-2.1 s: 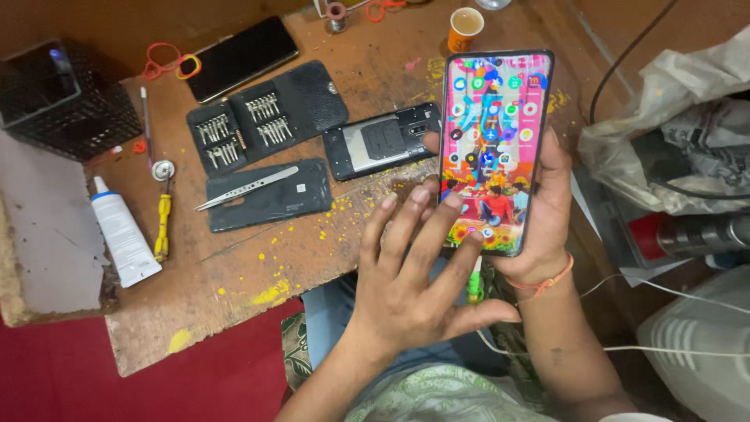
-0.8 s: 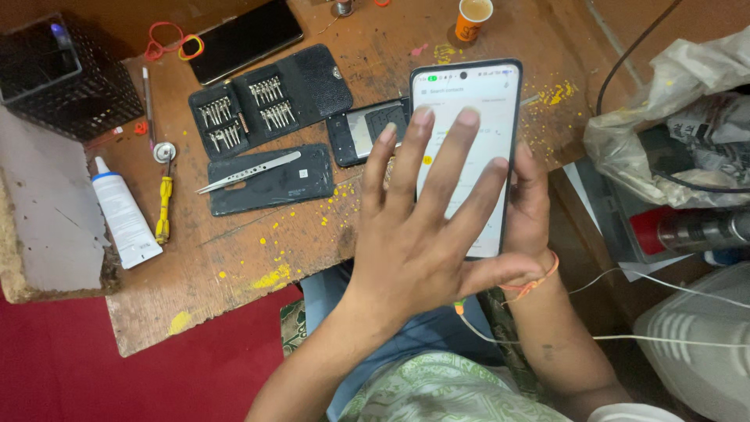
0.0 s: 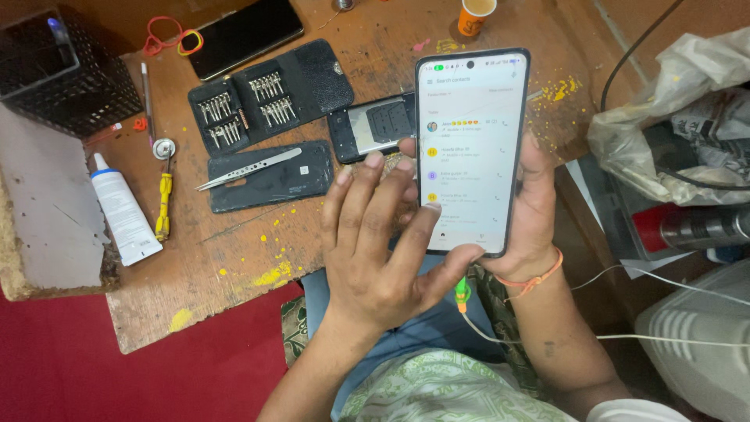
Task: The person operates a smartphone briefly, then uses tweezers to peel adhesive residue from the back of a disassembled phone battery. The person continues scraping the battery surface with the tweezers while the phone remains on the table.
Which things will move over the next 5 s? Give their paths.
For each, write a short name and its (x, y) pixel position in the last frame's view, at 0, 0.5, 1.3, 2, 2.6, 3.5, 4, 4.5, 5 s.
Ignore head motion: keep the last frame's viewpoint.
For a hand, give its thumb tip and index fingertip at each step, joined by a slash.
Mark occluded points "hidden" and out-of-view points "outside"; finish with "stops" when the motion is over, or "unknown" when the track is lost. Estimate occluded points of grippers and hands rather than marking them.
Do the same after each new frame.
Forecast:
smartphone with lit screen: (470, 152) (525, 100) (528, 89) (477, 108) (574, 70) (584, 35) (568, 27) (559, 1) outside
white charging cable with green and orange protector: (462, 293) (513, 254) (518, 206) (473, 211) (572, 159) (599, 113) (597, 94) (589, 56) (576, 50)
left hand: (475, 242)/(427, 205) (560, 216)/(506, 138) (558, 220)/(502, 158) (514, 235)/(467, 161) (446, 251)/(425, 238) unknown
right hand: (538, 129)/(439, 114) (594, 85)/(498, 75) (582, 73)/(493, 64) (528, 91)/(457, 82) (615, 44)/(558, 51) (584, 13)/(572, 21) (529, 24)/(571, 18) outside outside

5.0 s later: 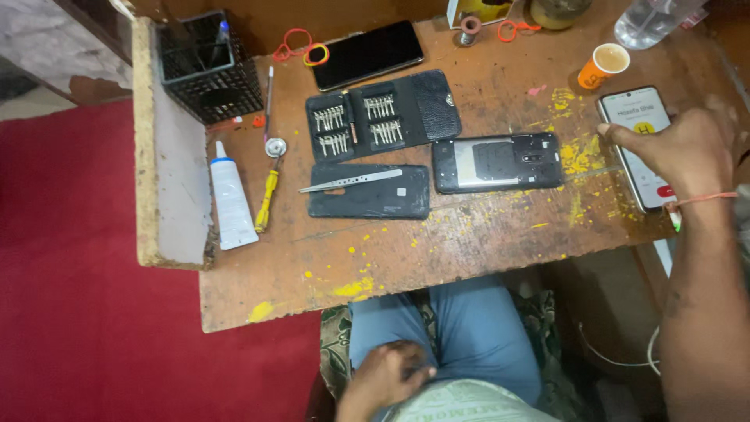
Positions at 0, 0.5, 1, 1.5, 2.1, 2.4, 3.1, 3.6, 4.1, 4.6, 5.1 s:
smartphone with lit screen: (645, 150) (676, 112) (706, 71) (706, 71) (706, 71) (706, 71) (685, 95) (637, 158) stops
white charging cable with green and orange protector: (676, 222) (711, 198) (638, 250) stops
metal tweezers: (352, 181) (359, 158) (279, 226) (348, 232) (350, 233) (310, 221) (266, 236) (269, 248) (293, 247) (350, 258) (355, 253)
dark phone back cover: (368, 192) (368, 192) (368, 192) (380, 199) (382, 196) (381, 195) (341, 205) (343, 213) (372, 212) (368, 217) (364, 214)
left hand: (433, 372)/(423, 363) (328, 165)/(336, 127) (281, 179)/(265, 161) (357, 206)/(352, 179) (376, 197)/(368, 180) (354, 192)/(359, 178) (332, 205)/(332, 189) (334, 224)/(331, 203) (355, 216)/(344, 213) (386, 216)/(372, 214) (380, 208)/(369, 206)
right hand: (601, 133)/(666, 139) (629, 101)/(667, 107) (442, 188)/(438, 131) (443, 226)/(444, 174) (448, 228)/(461, 196) (441, 231)/(456, 184) (632, 164)/outside (601, 222)/(744, 173) (429, 261)/(433, 232) (419, 258)/(421, 222) (415, 257)/(417, 221)

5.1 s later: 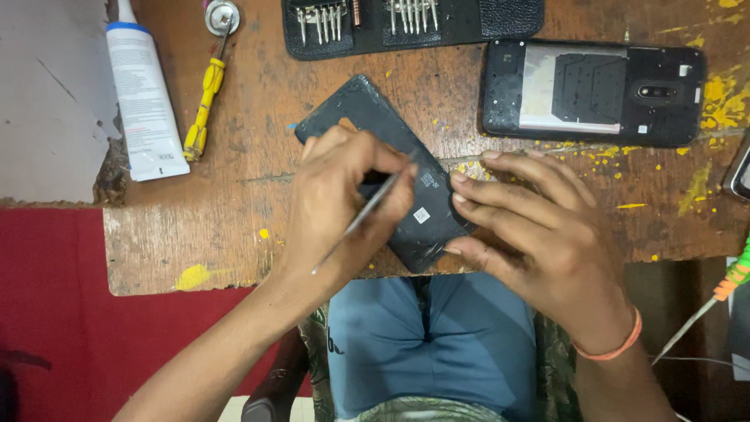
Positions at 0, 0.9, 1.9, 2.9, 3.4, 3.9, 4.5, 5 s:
metal tweezers: (364, 212) (373, 227) (378, 241) (378, 238) (369, 249) (336, 232) (342, 223) (320, 222)
dark phone back cover: (381, 166) (382, 181) (390, 193) (392, 202) (381, 209) (382, 209) (365, 193) (362, 182)
left hand: (413, 181)/(399, 177) (418, 200)/(401, 195) (420, 212)/(407, 206) (425, 218)/(412, 212) (416, 230)/(403, 225) (394, 205)/(379, 205) (379, 203)/(361, 196) (369, 189)/(350, 184)
right hand: (449, 252)/(461, 203) (449, 259)/(461, 216) (452, 274)/(463, 227) (453, 275)/(463, 228) (446, 256)/(452, 227) (433, 213)/(440, 186) (439, 190)/(441, 180) (432, 191)/(429, 169)

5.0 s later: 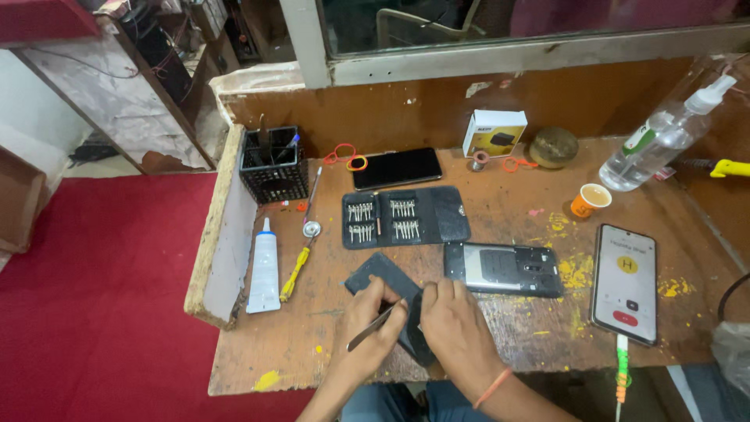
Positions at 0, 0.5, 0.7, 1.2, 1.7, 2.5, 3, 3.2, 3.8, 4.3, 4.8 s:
metal tweezers: (373, 327) (378, 326) (367, 336) (348, 330) (341, 326) (377, 321) (378, 329) (380, 321) (387, 334) (383, 328) (385, 345)
dark phone back cover: (396, 305) (396, 302) (401, 309) (383, 306) (376, 301) (384, 295) (384, 296) (383, 297) stops
left hand: (402, 306)/(390, 305) (404, 302)/(395, 301) (400, 309)/(395, 306) (386, 304)/(374, 305) (381, 304)/(368, 303) (407, 302)/(396, 304) (409, 306)/(397, 307) (406, 304)/(396, 305) (407, 311)/(403, 309) (404, 308)/(395, 310) (410, 317)/(401, 316)
right hand: (437, 312)/(434, 298) (438, 303)/(437, 294) (462, 315)/(470, 308) (588, 344)/(640, 319) (552, 349)/(599, 321) (426, 345)/(436, 316) (427, 347)/(437, 317) (426, 348)/(437, 320) (427, 352)/(438, 323) stops

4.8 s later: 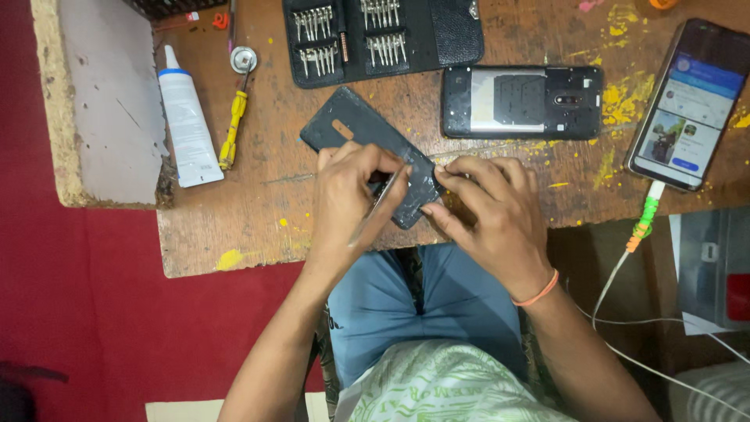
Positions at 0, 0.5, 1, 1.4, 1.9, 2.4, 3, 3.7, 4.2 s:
left hand: (407, 172)/(395, 171) (402, 170)/(389, 173) (395, 169)/(386, 169) (393, 167)/(382, 171) (394, 166)/(382, 170) (399, 171)/(386, 173) (402, 176)/(390, 177) (403, 184)/(396, 180) (410, 194)/(401, 191)

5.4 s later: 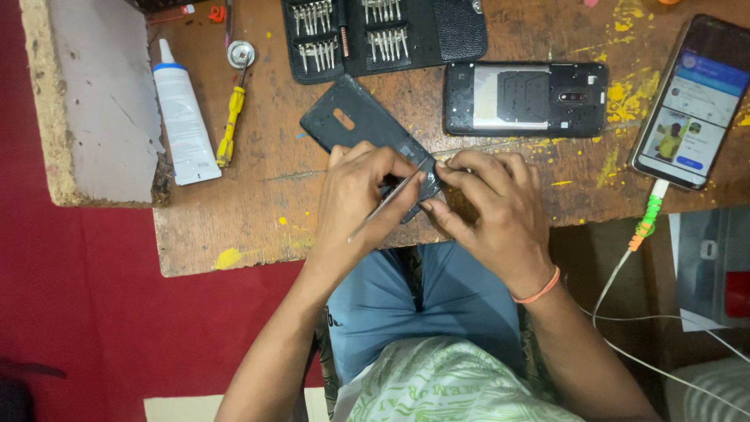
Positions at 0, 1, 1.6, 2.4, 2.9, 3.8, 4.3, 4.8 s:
metal tweezers: (387, 200) (381, 206) (379, 192) (325, 220) (318, 221) stops
dark phone back cover: (371, 147) (371, 148) (368, 152) (354, 163) (350, 163) (349, 173) (357, 168) (362, 169)
left hand: (417, 179)/(407, 178) (412, 175)/(406, 173) (398, 164)/(388, 163) (346, 193)/(338, 170) (338, 198)/(328, 189) (335, 198)/(326, 187) (338, 190)/(331, 183) (340, 187)/(335, 163)
right hand: (429, 206)/(442, 174) (428, 205)/(441, 172) (424, 210)/(439, 180) (392, 161)/(406, 149) (397, 144)/(415, 138) (410, 189)/(385, 151) (405, 183)/(403, 166) (406, 178)/(404, 164)

